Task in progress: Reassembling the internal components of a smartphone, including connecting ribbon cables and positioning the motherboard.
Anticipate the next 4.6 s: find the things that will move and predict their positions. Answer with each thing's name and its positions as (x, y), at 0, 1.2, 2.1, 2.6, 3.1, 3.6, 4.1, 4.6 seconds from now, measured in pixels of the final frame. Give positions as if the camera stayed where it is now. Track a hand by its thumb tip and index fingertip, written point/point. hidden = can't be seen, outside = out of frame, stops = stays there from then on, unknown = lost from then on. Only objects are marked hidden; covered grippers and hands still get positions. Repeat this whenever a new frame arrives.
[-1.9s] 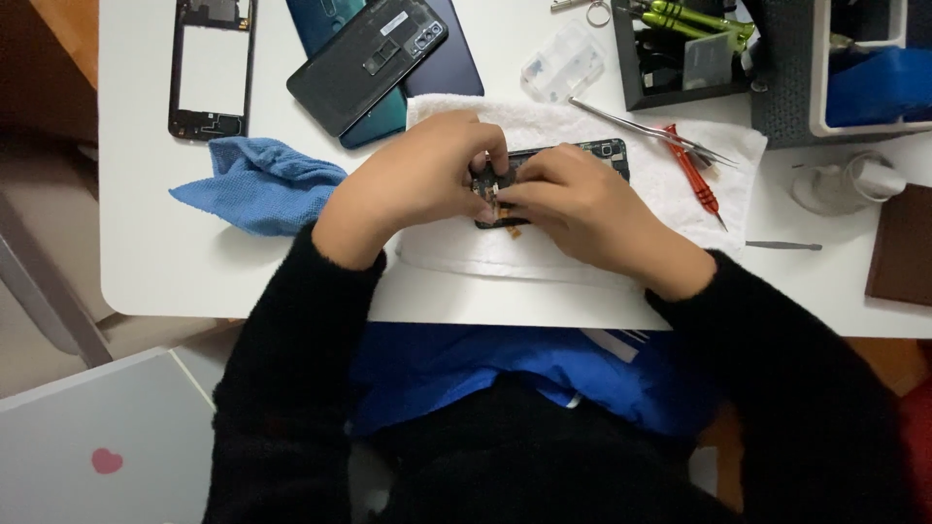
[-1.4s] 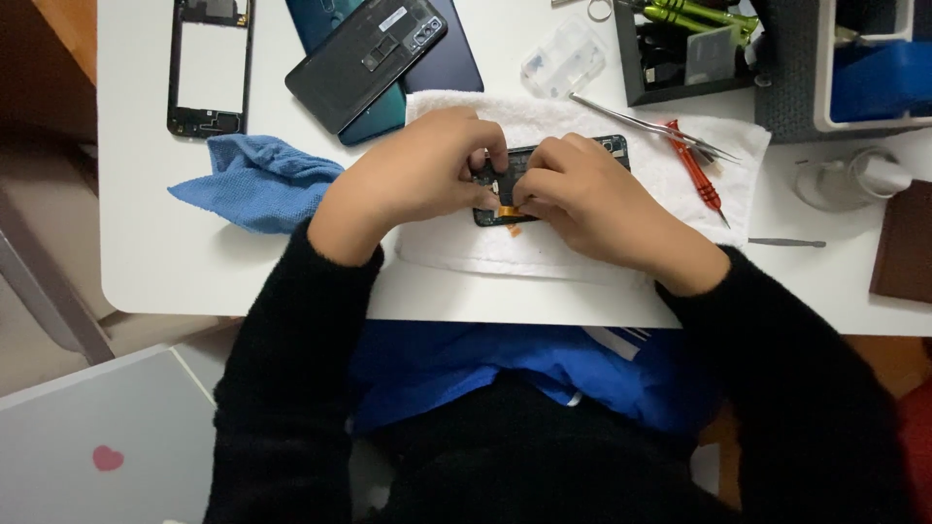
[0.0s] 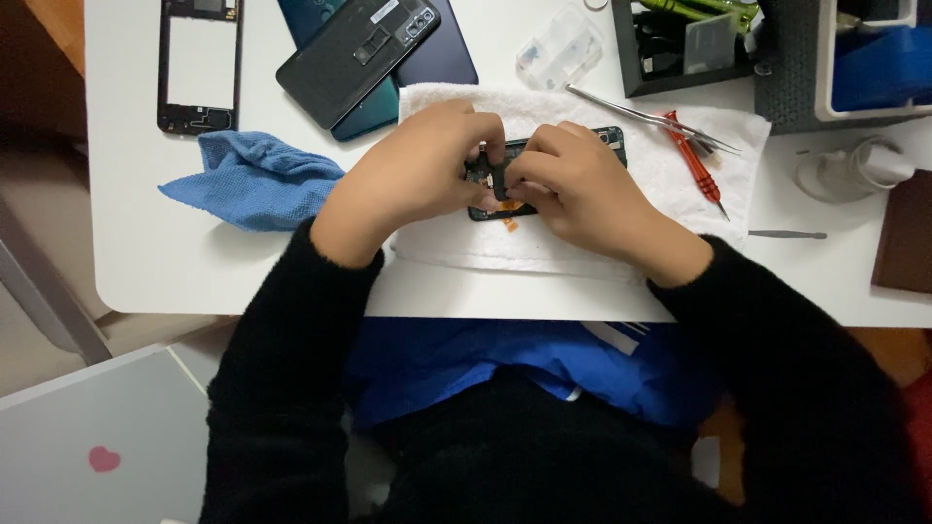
left hand: (490, 203)/(492, 162) (495, 215)/(487, 179) (501, 198)/(495, 176) (494, 208)/(498, 182) stops
right hand: (514, 185)/(513, 187) (602, 110)/(596, 109) (590, 155)/(596, 146) (590, 163)/(590, 156) stops

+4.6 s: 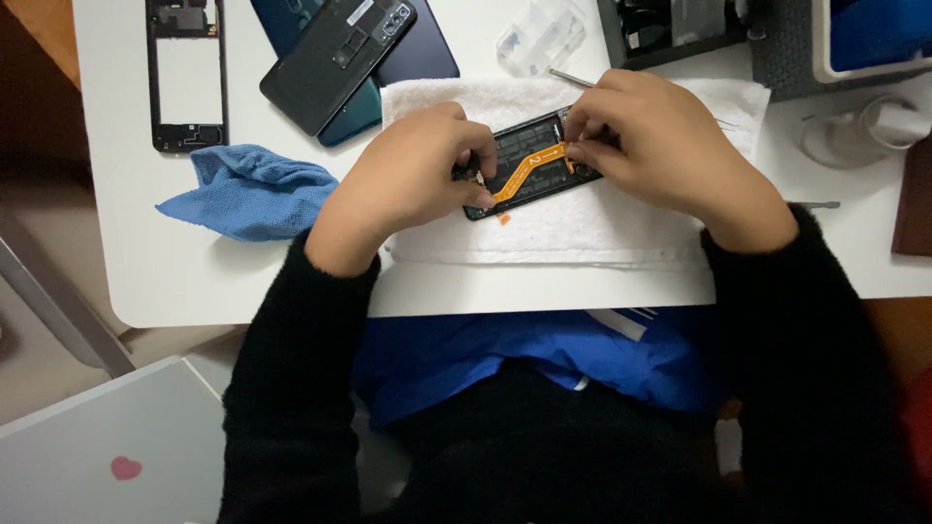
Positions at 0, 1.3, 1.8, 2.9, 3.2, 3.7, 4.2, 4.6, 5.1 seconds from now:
opened smartphone body: (533, 160) (536, 163) (534, 163) (542, 159) (550, 158) (555, 151) (551, 152) (550, 155) (533, 166)
left hand: (482, 204)/(485, 177) (484, 203)/(484, 183) (487, 204)/(491, 194) (498, 210)/(495, 196) (540, 168)/(550, 150) (559, 169)/(558, 165) (562, 165)/(557, 163) (543, 153)/(552, 146) (397, 84)/(413, 74)
right hand: (575, 150)/(578, 140) (577, 152)/(579, 141) (577, 152)/(580, 143) (592, 135)/(596, 128) (591, 137)/(596, 133) (595, 167)/(583, 148) (599, 159)/(587, 149) (604, 157)/(586, 146) (563, 190)/(571, 107)

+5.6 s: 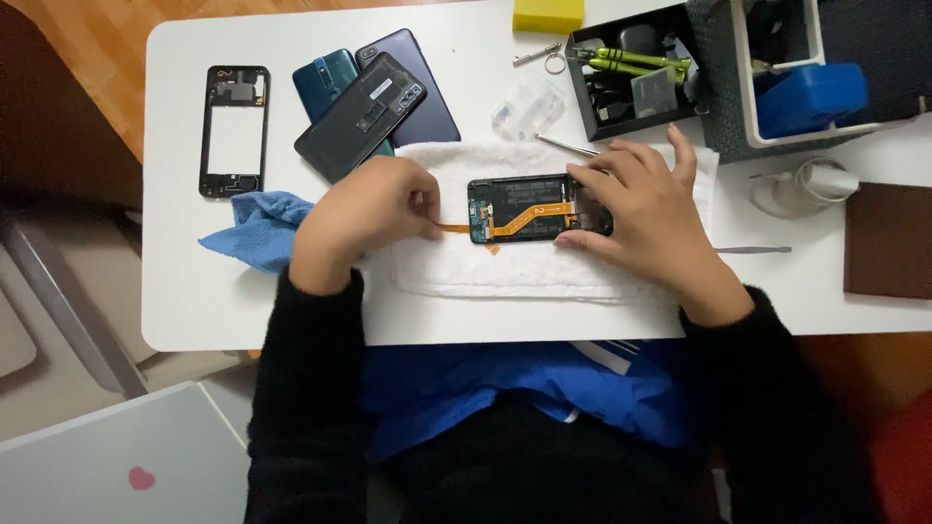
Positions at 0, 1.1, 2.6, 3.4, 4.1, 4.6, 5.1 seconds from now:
narrow orange ribbon cable: (453, 229) (494, 149) (527, 148) (534, 179) (562, 189) stops
left hand: (432, 230)/(432, 220) (462, 138)/(471, 124) (489, 138)/(485, 120) (508, 188)/(526, 175) (554, 189)/(550, 191) stops
right hand: (558, 236)/(571, 170) (526, 156)/(514, 132) (576, 146)/(561, 135) (578, 194)/(569, 177) (594, 161)/(588, 153) (590, 183)/(583, 177) (590, 209)/(577, 194)

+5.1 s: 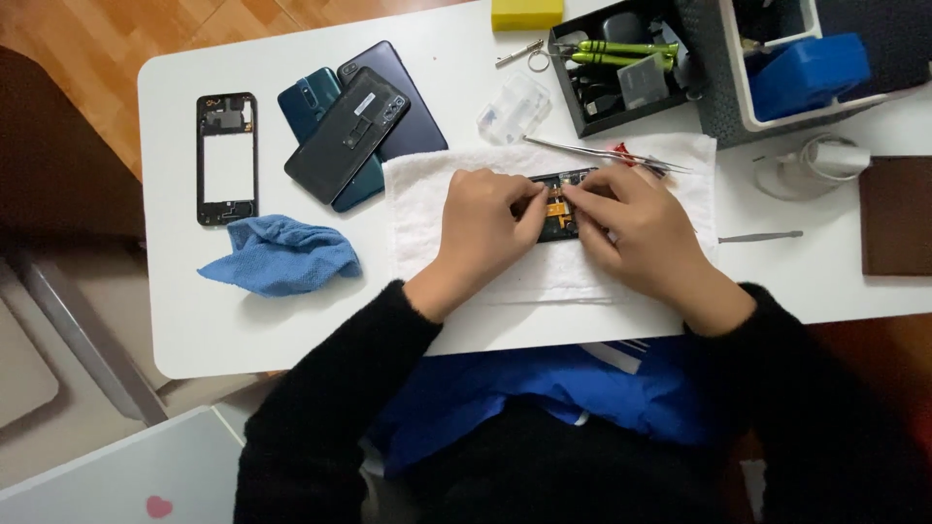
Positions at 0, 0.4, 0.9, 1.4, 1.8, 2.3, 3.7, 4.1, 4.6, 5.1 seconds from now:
right hand: (581, 208)/(567, 194) (565, 212)/(564, 193) (573, 203)/(575, 205) (577, 196)/(571, 194) (568, 204)/(568, 198) (562, 210)/(571, 210) (594, 196)/(575, 183) (592, 195)/(576, 184) (589, 198)/(573, 187) (587, 206)/(574, 195)

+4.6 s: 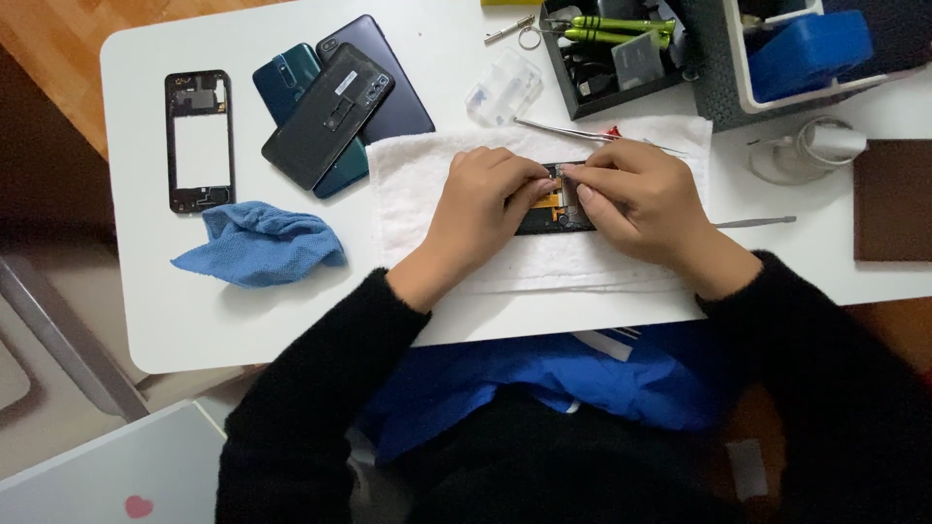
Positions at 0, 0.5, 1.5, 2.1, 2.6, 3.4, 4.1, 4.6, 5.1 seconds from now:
opened smartphone body: (534, 202) (534, 202) (532, 200) (509, 201) stops
narrow orange ribbon cable: (555, 183) (554, 185) (523, 183) (497, 205) (496, 206) (499, 200) (503, 193) (511, 188) (511, 188)
left hand: (546, 178)/(546, 173) (546, 179)/(545, 175) (518, 159)/(525, 152) (454, 185)/(456, 162) (455, 187)/(456, 166) (457, 188)/(458, 167) (456, 189)/(460, 167) (469, 222)/(462, 164) (464, 257)/(466, 169)
right hand: (583, 182)/(566, 170) (580, 190)/(567, 179) (564, 194)/(580, 198) (496, 237)/(479, 220) (491, 235)/(486, 221) (479, 228)/(488, 229) (492, 221)/(482, 207) (595, 215)/(595, 214) (676, 282)/(676, 269)

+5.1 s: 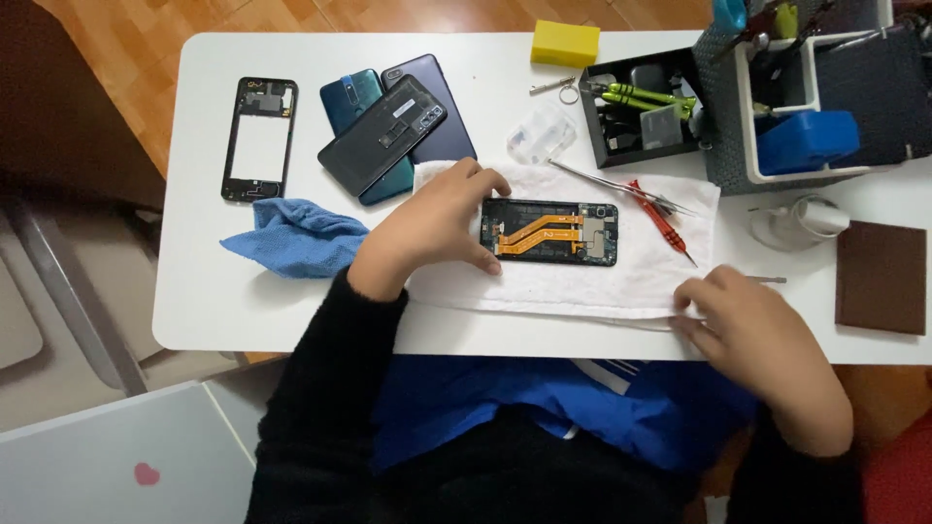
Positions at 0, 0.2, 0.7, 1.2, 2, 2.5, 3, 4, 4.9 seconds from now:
black phone back cover: (382, 135) (382, 135) (382, 135) (378, 129) (391, 121) (390, 130) (394, 131) (400, 131) (399, 143)
left hand: (492, 276)/(504, 198) (491, 276)/(505, 199) (386, 92)/(379, 98) (393, 169)/(351, 122) (420, 159)/(435, 136) (420, 163)/(427, 145) (420, 160)/(424, 145) (420, 156)/(420, 150) (537, 168)/(556, 150)
right hand: (679, 325)/(680, 314) (690, 321)/(704, 327) (612, 217)/(611, 218) (564, 219)/(561, 172) (626, 154)/(623, 134) (630, 151)/(627, 138) (663, 300)/(657, 287) outside (645, 185)/(636, 179)

